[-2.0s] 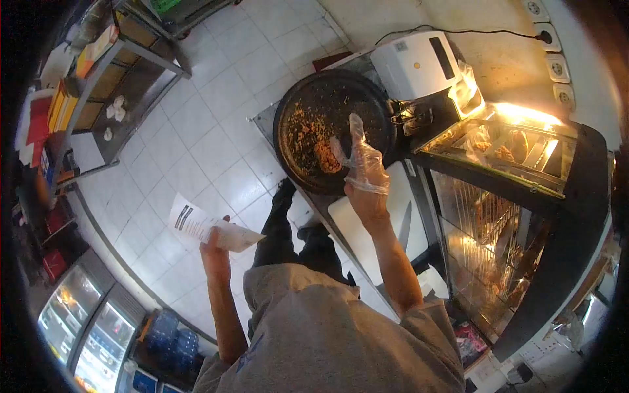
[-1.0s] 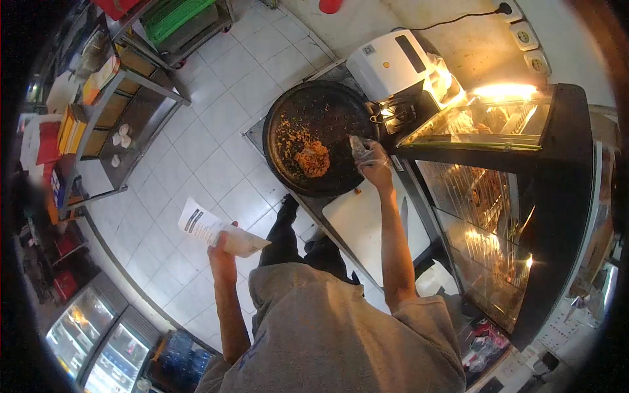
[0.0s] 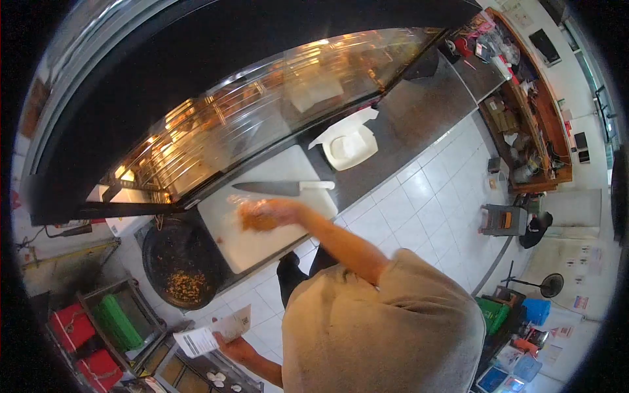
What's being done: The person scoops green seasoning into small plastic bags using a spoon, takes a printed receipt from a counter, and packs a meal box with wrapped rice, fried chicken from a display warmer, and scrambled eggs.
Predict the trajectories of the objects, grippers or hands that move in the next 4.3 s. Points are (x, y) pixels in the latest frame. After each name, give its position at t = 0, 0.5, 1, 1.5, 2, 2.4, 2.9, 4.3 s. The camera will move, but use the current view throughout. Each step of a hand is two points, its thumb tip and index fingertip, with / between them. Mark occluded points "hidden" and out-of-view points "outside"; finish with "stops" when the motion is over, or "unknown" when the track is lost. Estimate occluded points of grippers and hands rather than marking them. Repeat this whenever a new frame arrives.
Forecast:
printed paper receipt: (213, 333) (301, 241) (243, 255) (197, 261) (193, 304) (207, 307) (282, 237) (486, 55)
fried chicken piece: (255, 216) (362, 141) (359, 145) stops
paper meal box: (349, 144) (349, 144) (349, 144) (349, 144) (349, 144) (349, 144) (333, 153) (459, 92)
clear plastic glove: (265, 211) (362, 139) (225, 235) (178, 277) (176, 282) stops
sliding glass warmer door: (246, 123) (246, 123) (246, 123) (246, 123) (196, 145) (208, 138) (205, 121) hidden
left hand: (212, 335)/(211, 323) (315, 252)/(316, 246) (249, 253)/(245, 244) (195, 265)/(193, 264) (198, 306)/(199, 301) (207, 307)/(205, 300) (286, 238)/(274, 230) (490, 50)/(484, 49)
right hand: (250, 212)/(241, 216) (347, 145)/(345, 140) (235, 244)/(218, 237) (237, 192)/(232, 170) (199, 194)/(206, 157) (182, 230)/(165, 192) (372, 141)/(374, 139) (499, 79)/(493, 79)

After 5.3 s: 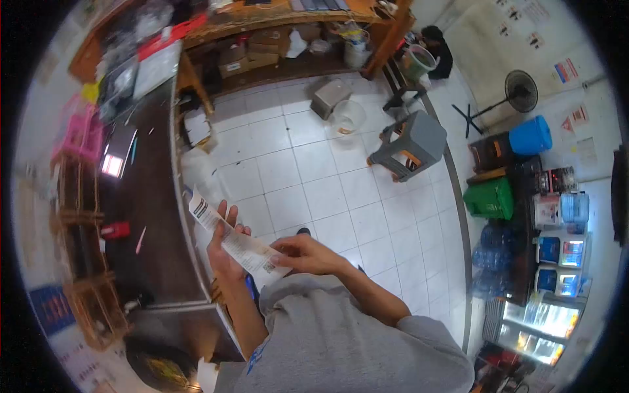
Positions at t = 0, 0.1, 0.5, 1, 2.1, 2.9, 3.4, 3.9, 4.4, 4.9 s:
printed paper receipt: (236, 242) (249, 206) (270, 129) (308, 79) (346, 95) (371, 299) (296, 390) (218, 387) outside outside
paper meal box: (213, 371) (213, 371) (213, 371) (213, 371) (213, 371) (213, 371) (213, 371) (213, 371) (209, 384) outside
small bag of green seasoning: hidden hidden hidden hidden (398, 113) (255, 290) (224, 378) stops
black mesh food cover: (162, 365) (162, 365) (162, 365) (162, 365) (162, 365) (162, 365) (162, 365) (162, 365) (162, 365) (125, 373)
left hand: (216, 225)/(220, 204) (236, 182)/(239, 169) (262, 116)/(263, 115) (314, 76)/(314, 79) (348, 93)/(346, 97) (368, 311)/(366, 308) outside (209, 390)/(207, 385) outside outside
right hand: (274, 258)/(269, 257) (302, 204)/(294, 204) (356, 115)/(354, 117) (414, 89)/(414, 90) (402, 107)/(402, 108) (267, 293)/(266, 301) (235, 383)/(223, 386) (181, 369)/(181, 366) (188, 384)/(190, 381) (172, 371)/(172, 367)

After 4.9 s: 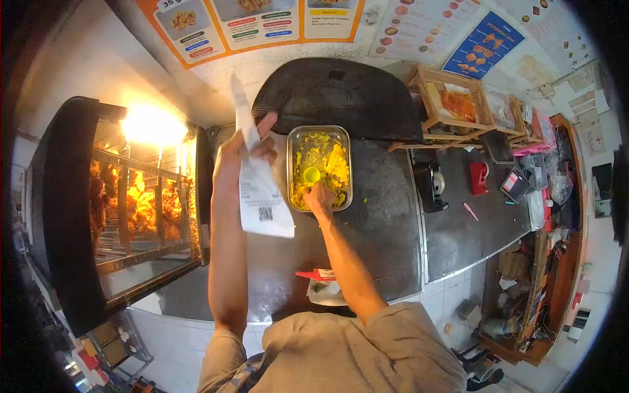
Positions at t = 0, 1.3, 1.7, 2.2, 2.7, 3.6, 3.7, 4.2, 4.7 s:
printed paper receipt: (258, 172) (254, 125) (256, 125) (258, 123) (261, 120) (260, 125) (260, 125) (259, 151) (269, 195)
black mesh food cover: (336, 100) (353, 98) (352, 97) (352, 98) (355, 95) (348, 90) (349, 90) (347, 100) (338, 142)
green plastic scoop: (312, 177) (311, 193) (302, 186) (326, 190) (314, 203) (303, 198) (301, 202) (316, 194) (346, 302)
left hand: (242, 127)/(260, 122) (256, 105)/(266, 115) (256, 105)/(267, 115) (252, 105)/(268, 118) (257, 104)/(271, 116) (259, 102)/(271, 111) (259, 102)/(271, 110) (259, 106)/(267, 115) (245, 129)/(259, 134)
right hand: (306, 187)/(314, 190) (317, 189)/(321, 197) (308, 202)/(311, 205) (321, 201)/(328, 204) (317, 207)/(320, 207) (291, 209)/(311, 208) (291, 207)/(312, 206) (315, 200)/(322, 208) (344, 306)/(343, 314)

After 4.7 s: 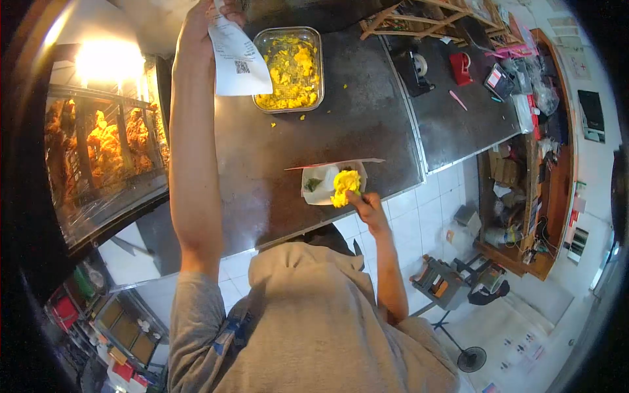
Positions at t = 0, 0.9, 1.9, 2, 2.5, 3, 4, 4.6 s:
printed paper receipt: (236, 54) (245, 120) (247, 185) (252, 187) (245, 149) (493, 109) (423, 125) (385, 139)
black mesh food cover: (305, 12) (315, 31) (294, 84) stops
green plastic scoop: (347, 185) (321, 197) (297, 80) (297, 80) (297, 80) hidden hidden hidden
left hand: outside (223, 67)/(233, 65) (242, 159)/(246, 159) (248, 162)/(252, 165) (204, 118)/(236, 97) (486, 79)/(483, 57) (410, 112)/(410, 112) (399, 143)/(371, 136)
right hand: (346, 191)/(347, 203) (327, 213)/(331, 207) (332, 139)/(357, 115) (315, 127)/(338, 99) (342, 118)/(344, 98) (456, 142)/(458, 133) (462, 133)/(457, 126) (467, 154)/(465, 150)

